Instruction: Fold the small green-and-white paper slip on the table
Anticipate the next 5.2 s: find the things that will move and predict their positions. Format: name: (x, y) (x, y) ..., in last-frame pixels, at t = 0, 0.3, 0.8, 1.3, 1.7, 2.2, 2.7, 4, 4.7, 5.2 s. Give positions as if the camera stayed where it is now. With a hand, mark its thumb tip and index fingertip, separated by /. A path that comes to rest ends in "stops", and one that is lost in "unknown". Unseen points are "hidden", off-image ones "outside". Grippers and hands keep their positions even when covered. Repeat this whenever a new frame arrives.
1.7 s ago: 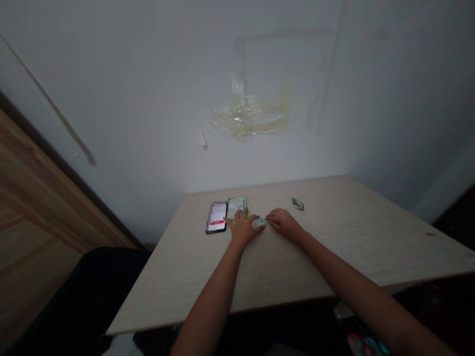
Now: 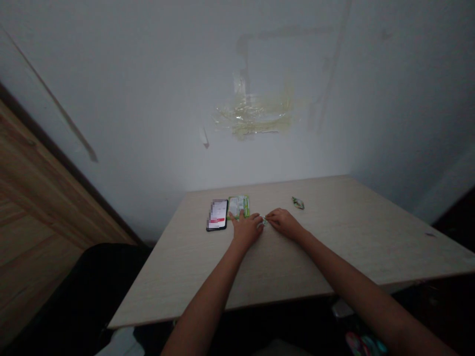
left hand: (263, 225)/(265, 220) (263, 225)/(263, 218) (257, 216)/(259, 213) (260, 215)/(259, 215) (261, 216)/(259, 214) (262, 220)/(259, 215) (262, 223)/(259, 214) (263, 223)/(259, 213) (263, 222)/(259, 213) (261, 217)/(259, 215)

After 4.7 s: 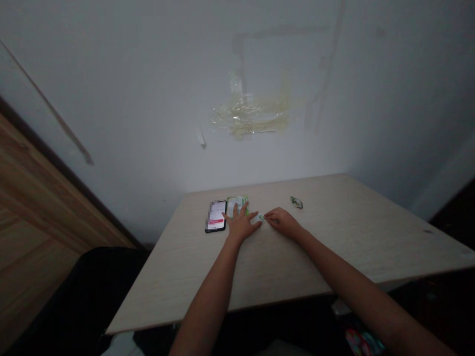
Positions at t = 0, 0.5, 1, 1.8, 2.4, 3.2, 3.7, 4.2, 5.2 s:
left hand: (262, 222)/(259, 213) (260, 217)/(258, 216) (262, 221)/(257, 215) (264, 226)/(258, 215) (265, 222)/(260, 215) (261, 220)/(263, 213) (262, 223)/(262, 223) (261, 222)/(261, 220) (261, 218)/(258, 220)

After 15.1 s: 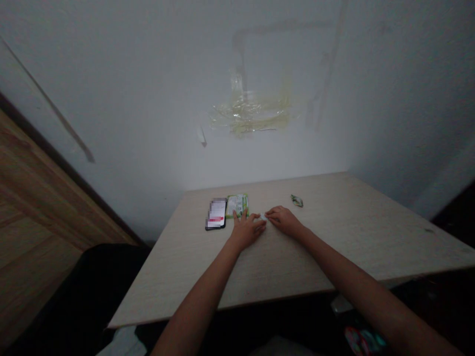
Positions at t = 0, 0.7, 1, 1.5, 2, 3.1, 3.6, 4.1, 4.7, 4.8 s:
left hand: (264, 228)/(267, 224) (264, 227)/(267, 223) (263, 225)/(266, 221) (261, 222)/(264, 220) (258, 219)/(260, 215) (259, 221)/(262, 217) (261, 222)/(263, 217) (263, 222)/(264, 219) (264, 227)/(267, 224) (264, 228)/(267, 224)

